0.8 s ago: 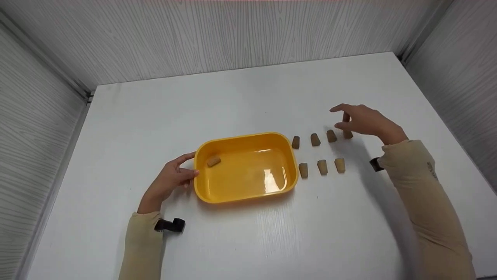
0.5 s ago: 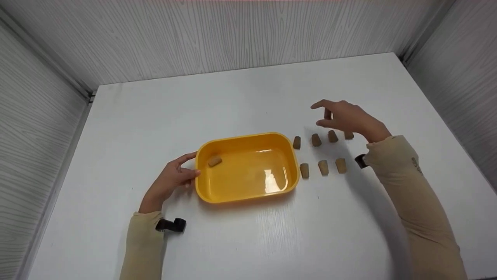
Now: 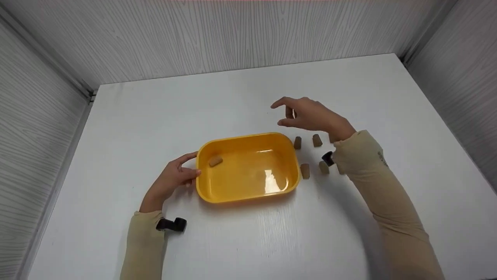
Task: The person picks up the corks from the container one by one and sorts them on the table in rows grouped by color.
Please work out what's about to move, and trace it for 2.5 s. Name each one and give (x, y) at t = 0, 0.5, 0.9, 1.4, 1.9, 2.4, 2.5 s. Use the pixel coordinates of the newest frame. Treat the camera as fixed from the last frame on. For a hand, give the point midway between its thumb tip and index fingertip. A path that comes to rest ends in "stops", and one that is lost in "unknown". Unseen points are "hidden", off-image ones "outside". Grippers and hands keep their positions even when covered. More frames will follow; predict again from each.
right hand: (272, 114) (235, 129) (218, 144) (214, 154) (214, 157) (216, 159) (217, 161)

